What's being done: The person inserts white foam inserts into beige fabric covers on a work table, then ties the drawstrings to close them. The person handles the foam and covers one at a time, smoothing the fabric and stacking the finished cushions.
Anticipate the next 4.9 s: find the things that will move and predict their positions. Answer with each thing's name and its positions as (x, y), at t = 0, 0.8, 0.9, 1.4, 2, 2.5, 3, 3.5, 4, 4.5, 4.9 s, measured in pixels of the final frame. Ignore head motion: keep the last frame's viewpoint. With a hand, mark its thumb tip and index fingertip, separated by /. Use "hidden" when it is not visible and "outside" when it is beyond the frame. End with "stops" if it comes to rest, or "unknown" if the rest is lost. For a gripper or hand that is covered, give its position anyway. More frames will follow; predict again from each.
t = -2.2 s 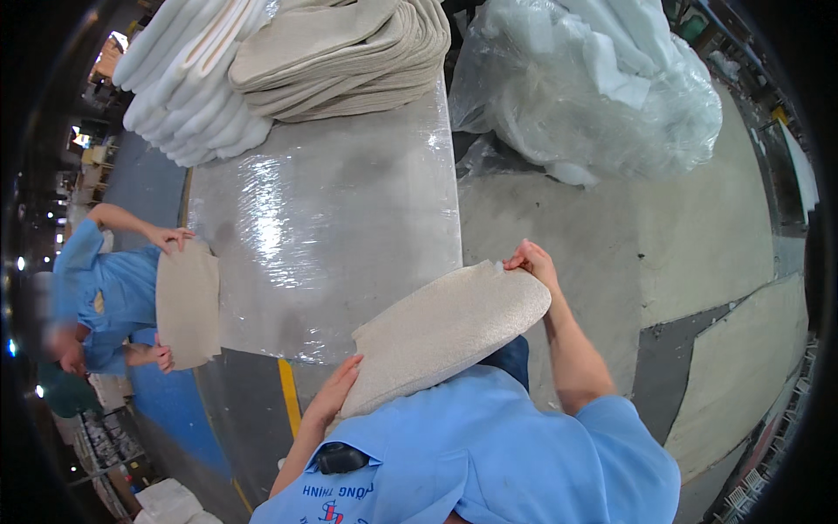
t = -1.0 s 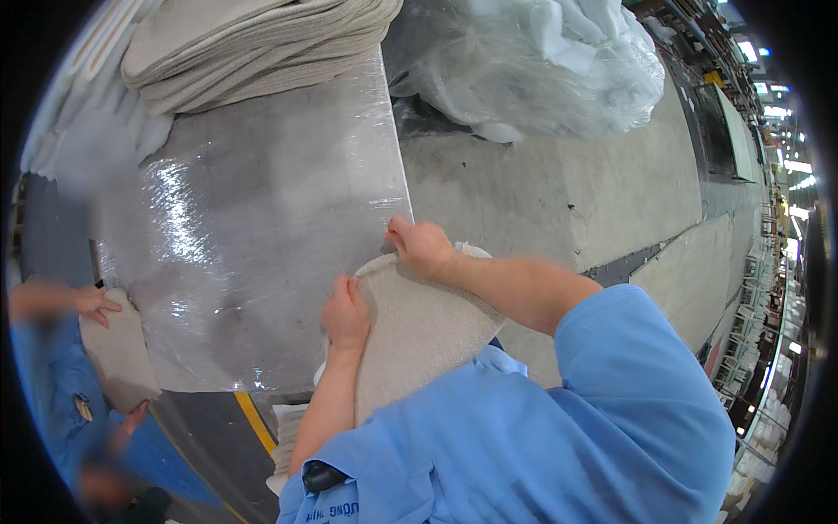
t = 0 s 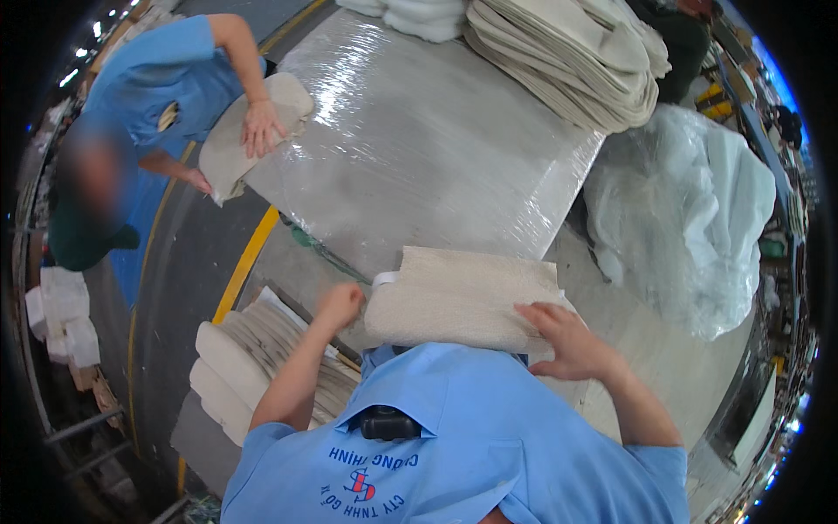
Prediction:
beige fabric-covered foam cushion: (465, 301) (515, 239) (487, 266) (485, 287) (488, 332) (492, 332) (526, 325) (535, 331) (538, 333) (522, 335) (526, 336)
left hand: (372, 290)/(371, 290) (528, 195)/(525, 203) (519, 239)/(513, 245) (512, 260)/(494, 257) (524, 265)/(513, 267) (538, 270)/(528, 271) (553, 286)/(548, 286) (558, 286)/(550, 284) (561, 288)/(555, 285) (554, 290)/(545, 291) (556, 296)/(548, 294)
right hand: (529, 353)/(520, 301) (515, 308)/(529, 285) (539, 307)/(543, 298) (526, 306)/(517, 296) (487, 323)/(476, 317) (493, 315)/(486, 312) (568, 303)/(559, 305) (574, 300)/(574, 302) (572, 307)/(566, 311) (557, 298)/(552, 304) (560, 302)/(558, 308)

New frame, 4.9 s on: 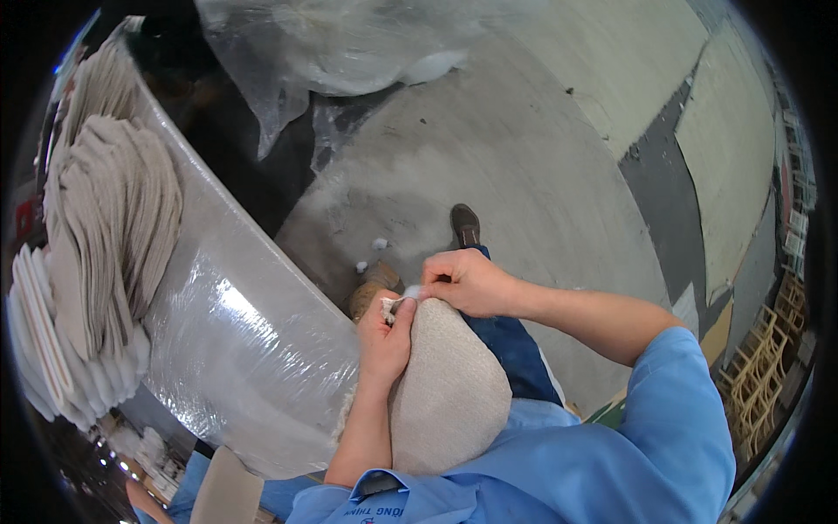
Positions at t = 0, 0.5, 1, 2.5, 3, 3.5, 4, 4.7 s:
beige fabric-covered foam cushion: (445, 386) (451, 382) (424, 387) (405, 380) (400, 387) (413, 375) (437, 379) (452, 381)
left hand: (412, 299)/(406, 309) (421, 283)/(408, 297) (402, 296)/(410, 302) (400, 281)/(406, 296) (382, 288)/(393, 291) (387, 281)/(391, 291) (398, 293)/(405, 305) (396, 297)/(393, 296)
right hand: (422, 293)/(433, 293) (427, 286)/(440, 297) (412, 293)/(420, 301) (407, 277)/(398, 310) (438, 314)/(395, 332) (424, 276)/(420, 291) (411, 287)/(415, 296) (399, 292)/(409, 303)

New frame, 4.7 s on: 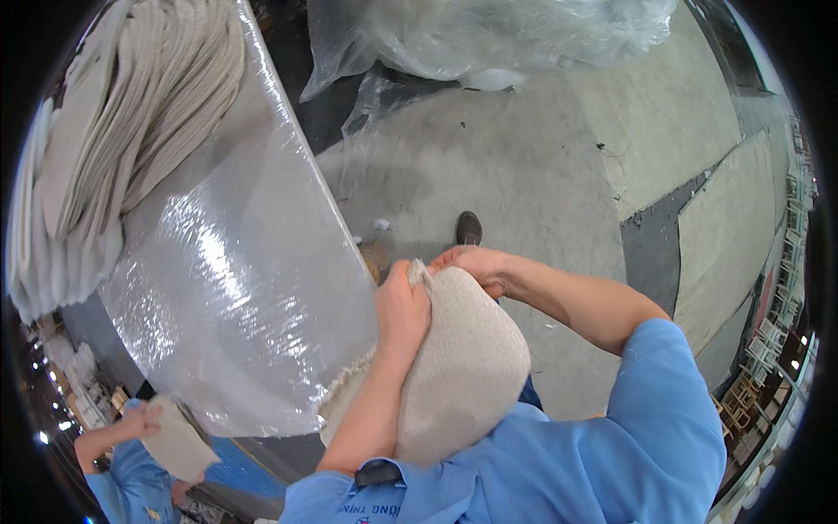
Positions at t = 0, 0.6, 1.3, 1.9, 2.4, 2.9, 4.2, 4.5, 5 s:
beige fabric-covered foam cushion: (452, 367) (415, 374) (406, 380) (401, 381) (386, 381) (392, 386) (362, 404) (354, 374) (377, 341)
left hand: (422, 269)/(415, 269) (339, 352)/(338, 344) (331, 361)/(327, 358) (319, 387)/(321, 387) (302, 432)/(295, 426) (356, 443)/(362, 435) (331, 451)/(328, 423) (326, 365)/(312, 352) (331, 346)/(326, 340)
right hand: (423, 266)/(428, 280) (409, 290)/(383, 260) (350, 296)/(352, 289) (354, 290)/(344, 287) (351, 292)/(345, 243) (414, 321)/(457, 267) (303, 255)/(331, 290) (333, 239)/(325, 245) (431, 314)/(414, 304)

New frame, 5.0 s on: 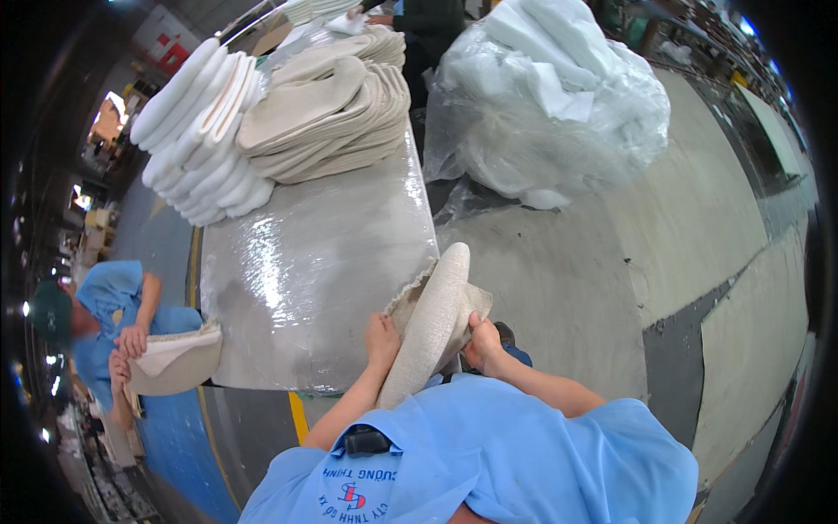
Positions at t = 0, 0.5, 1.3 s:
beige fabric-covered foam cushion: (429, 322) (447, 324) (447, 326)
left hand: (398, 310)/(392, 314) (420, 297)/(414, 309) (420, 297)/(412, 308)

